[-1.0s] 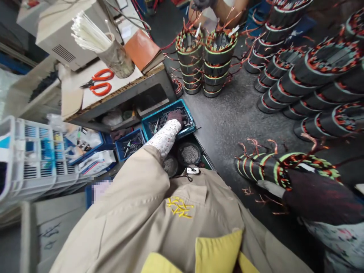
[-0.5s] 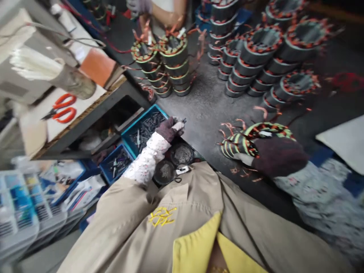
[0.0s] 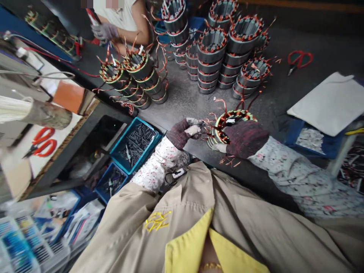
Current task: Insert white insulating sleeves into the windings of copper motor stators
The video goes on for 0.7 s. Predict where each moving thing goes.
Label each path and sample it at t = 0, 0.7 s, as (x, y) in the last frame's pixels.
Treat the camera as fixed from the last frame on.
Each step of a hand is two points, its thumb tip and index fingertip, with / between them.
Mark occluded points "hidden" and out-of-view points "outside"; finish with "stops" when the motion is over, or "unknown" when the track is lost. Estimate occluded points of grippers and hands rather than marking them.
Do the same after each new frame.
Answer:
small bunch of black insulating sleeves: (201, 125) (198, 137)
left hand: (204, 129)/(197, 126) (198, 138)/(195, 137)

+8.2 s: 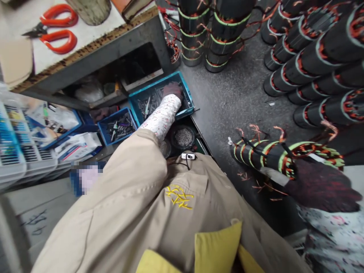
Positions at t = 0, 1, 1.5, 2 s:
black insulating sleeve: hidden (232, 141) (230, 142) (301, 153)
left hand: (184, 95)/(179, 93) (232, 144)/(233, 143) (225, 144)/(226, 141) (288, 156)/(295, 148)

